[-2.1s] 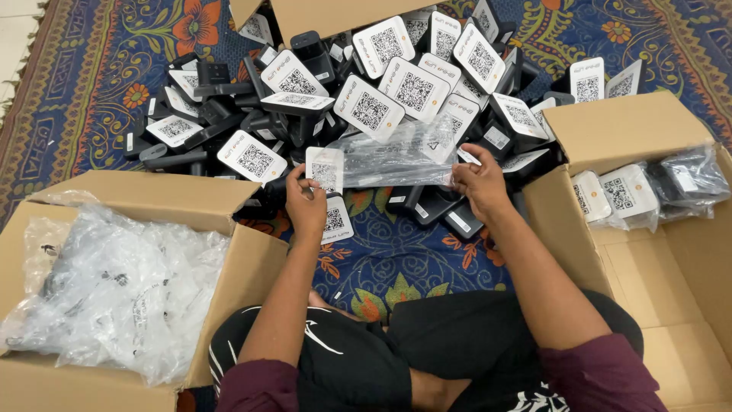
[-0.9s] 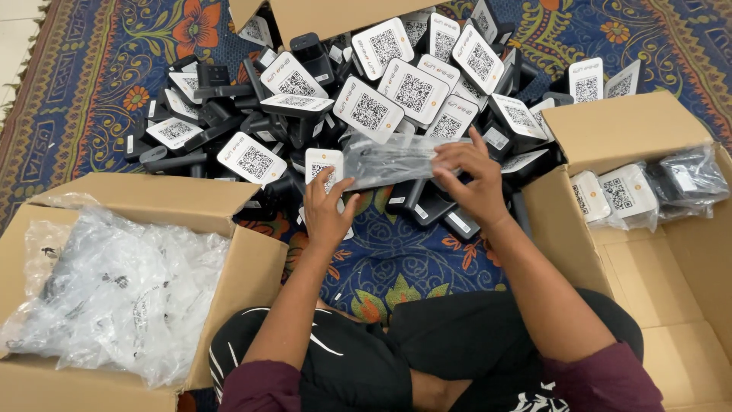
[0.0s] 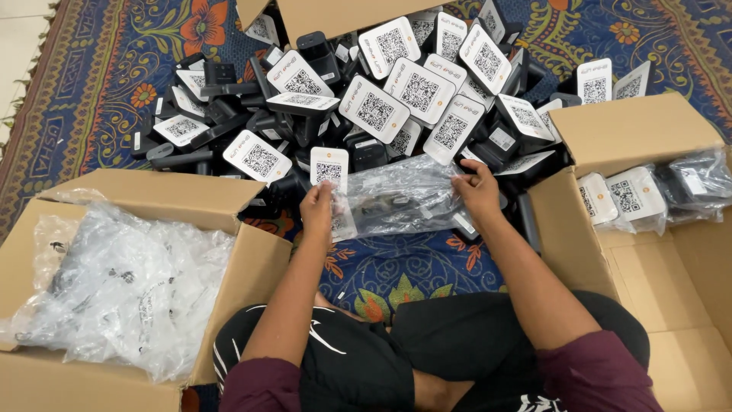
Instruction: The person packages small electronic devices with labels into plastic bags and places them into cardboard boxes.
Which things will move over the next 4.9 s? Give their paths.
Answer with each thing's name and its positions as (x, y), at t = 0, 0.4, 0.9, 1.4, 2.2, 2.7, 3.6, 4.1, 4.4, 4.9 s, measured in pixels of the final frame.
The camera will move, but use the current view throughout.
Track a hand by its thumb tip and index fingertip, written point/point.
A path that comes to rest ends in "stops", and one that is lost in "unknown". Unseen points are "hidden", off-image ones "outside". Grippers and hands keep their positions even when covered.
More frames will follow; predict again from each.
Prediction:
clear plastic bag: (396, 198) (404, 204) (384, 198) (398, 184) (345, 160) (363, 157) (392, 161) (387, 158) (372, 159) (320, 132)
black device with white QR code panel: hidden hidden hidden hidden (385, 208) (378, 218) (377, 225) stops
left hand: (327, 183)/(336, 187) (343, 194)/(348, 197) (331, 188)/(336, 193) (367, 212)/(370, 213) (311, 189)/(319, 181) (337, 184)/(342, 176) (376, 200)/(374, 187) (374, 202)/(365, 202) (345, 191)/(343, 193) (347, 193)/(336, 197)
right hand: (453, 180)/(461, 162) (466, 178)/(467, 169) (441, 194)/(441, 175) (421, 210)/(426, 194) (392, 225)/(401, 217) (386, 223)/(387, 195) (390, 203)/(393, 199) (387, 202)/(396, 199) (388, 201)/(393, 180) (378, 258)/(374, 204)

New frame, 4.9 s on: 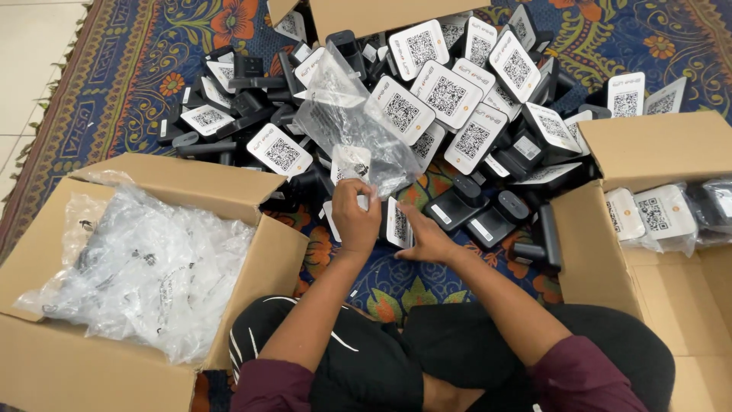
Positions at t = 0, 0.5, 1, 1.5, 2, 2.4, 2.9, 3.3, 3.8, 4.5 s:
clear plastic bag: (352, 126) (348, 150) (343, 152) (336, 154) (364, 164) (346, 152) (363, 156) (360, 155) (354, 146) (358, 156)
black device with white QR code panel: (397, 223) (395, 223) (407, 230) (420, 205) (433, 178) (400, 190) (417, 213) (441, 184) (437, 176) (424, 176)
left hand: (374, 189)/(364, 192) (371, 190)/(364, 186) (366, 193)/(359, 185) (367, 184)/(357, 191) (375, 181)/(383, 190) (347, 183)/(360, 185) (361, 178)/(367, 190) (381, 179)/(370, 200) (392, 187)/(378, 203) (397, 189)/(388, 198)
right hand: (397, 256)/(398, 202) (396, 253)/(407, 198) (414, 217)/(429, 194) (446, 201)/(438, 185) (455, 190)/(459, 170) (420, 199)/(424, 161) (436, 202)/(420, 192) (474, 183)/(453, 164) (456, 177)/(458, 157) (446, 177)/(449, 159)

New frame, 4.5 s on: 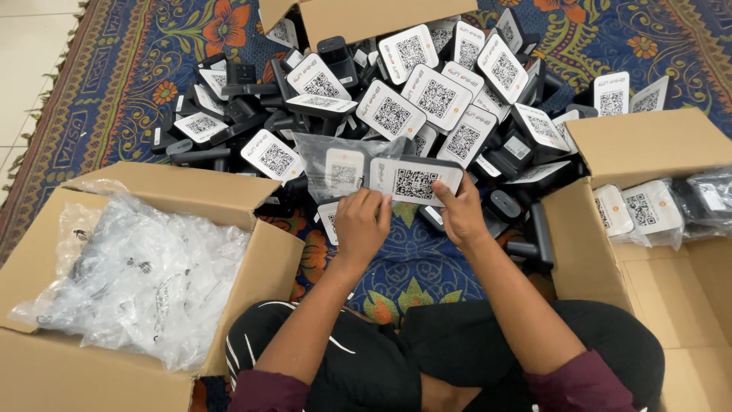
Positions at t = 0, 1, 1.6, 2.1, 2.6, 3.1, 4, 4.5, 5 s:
clear plastic bag: (349, 164) (353, 162) (361, 165) (379, 161) (381, 180) (393, 154) (440, 194) (421, 214) (396, 224)
black device with white QR code panel: (414, 182) (405, 182) (393, 189) (400, 179) (398, 183) (410, 176) (428, 177) (409, 210) (394, 221)
left hand: (387, 195)/(379, 204) (403, 210)/(395, 211) (406, 214)/(399, 210) (423, 223)/(410, 206) (405, 212)/(404, 206) (400, 210)/(392, 214) (432, 251)/(426, 247) (425, 238)/(425, 217) (378, 199)/(383, 189)
right hand: (435, 182)/(438, 165) (427, 191)/(421, 178) (417, 196)/(417, 173) (422, 196)/(427, 169) (419, 213)/(404, 185) (436, 185)/(435, 167) (443, 189)/(430, 175) (430, 213)/(420, 212) (402, 212)/(399, 207)

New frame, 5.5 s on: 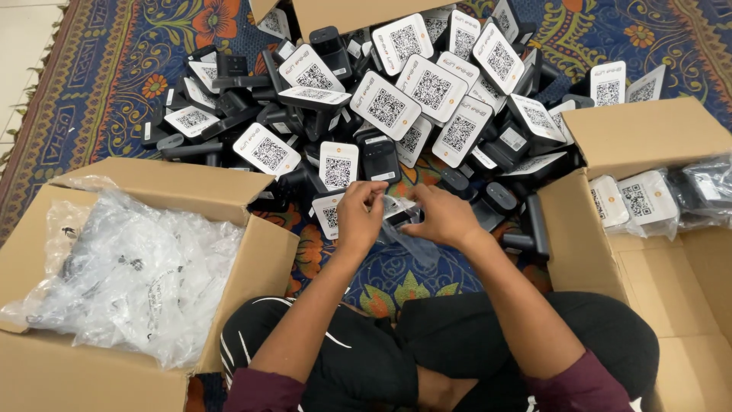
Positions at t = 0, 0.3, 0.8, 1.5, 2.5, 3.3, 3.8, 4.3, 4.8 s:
clear plastic bag: (406, 227) (411, 223) (404, 216) (404, 217) (387, 210) (393, 227) (395, 228) (388, 222) (393, 234)
black device with white QR code panel: (399, 212) (407, 209) (400, 215) (401, 219) (388, 226) (396, 243) (398, 245) (397, 243) (399, 248)
left hand: (381, 196)/(383, 184) (394, 215)/(386, 201) (385, 209)/(393, 192) (401, 235)/(386, 182) (388, 216)/(374, 206) (365, 186)/(374, 195) (399, 213)/(385, 217) (354, 191)/(359, 194) (359, 188)/(364, 190)
right hand: (406, 231)/(412, 197) (428, 192)/(429, 186) (420, 193)/(414, 174) (414, 212)/(402, 204) (400, 225)/(405, 202) (401, 227)/(405, 208) (401, 230)/(399, 207) (394, 229)/(401, 201) (391, 248)/(391, 225)

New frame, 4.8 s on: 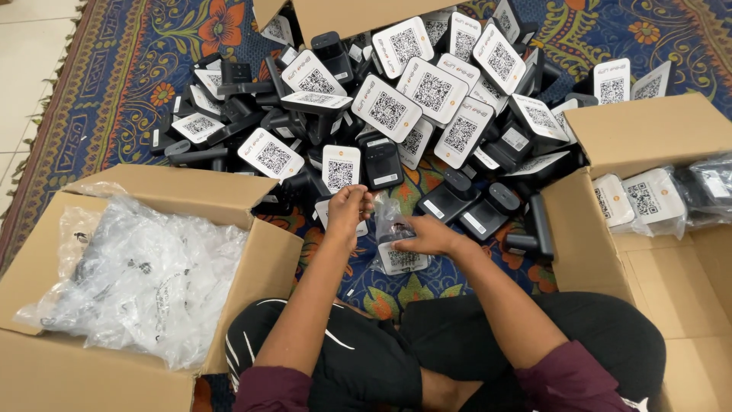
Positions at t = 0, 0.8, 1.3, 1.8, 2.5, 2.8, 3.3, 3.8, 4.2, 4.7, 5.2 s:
left hand: (361, 189)/(366, 191) (381, 207)/(381, 192) (396, 242)/(397, 217) (391, 221)/(395, 223) (386, 217)/(396, 220) (386, 218)/(396, 225) (384, 216)/(389, 227) (410, 242)/(407, 215) (394, 226)/(387, 204) (399, 241)/(390, 222) (399, 234)/(393, 226)
right hand: (394, 248)/(393, 225) (397, 229)/(399, 221) (405, 216)/(406, 216) (403, 208)/(406, 203) (407, 217)/(410, 204) (400, 226)/(406, 213) (402, 227)/(402, 227) (413, 210)/(411, 207) (405, 219)/(396, 197) (404, 234)/(402, 219) (403, 226)/(403, 220)

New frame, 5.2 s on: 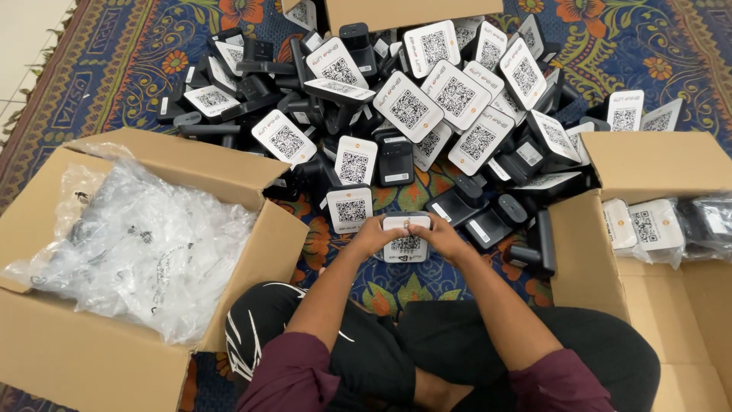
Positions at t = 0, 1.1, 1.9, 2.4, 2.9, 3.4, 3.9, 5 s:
clear plastic bag: (405, 238) (404, 233) (415, 223) (435, 214) (409, 211) (491, 177) (620, 153) (557, 152)
black device with white QR code panel: (405, 239) (404, 233) (415, 223) (436, 212) (410, 206) (492, 178) (620, 156) (557, 153)
left hand: (405, 233)/(399, 225) (406, 224)/(383, 206) (400, 215)/(390, 203) (428, 232)/(414, 189) (400, 204)/(398, 189) (478, 171)/(472, 172) (591, 153)/(572, 143) (552, 166)/(546, 148)
right hand: (411, 226)/(410, 221) (410, 221)/(411, 217) (421, 214)/(420, 207) (454, 193)/(438, 194) (437, 200)/(437, 201) (506, 189)/(524, 167) (658, 165)/(679, 136) (571, 174)/(583, 151)

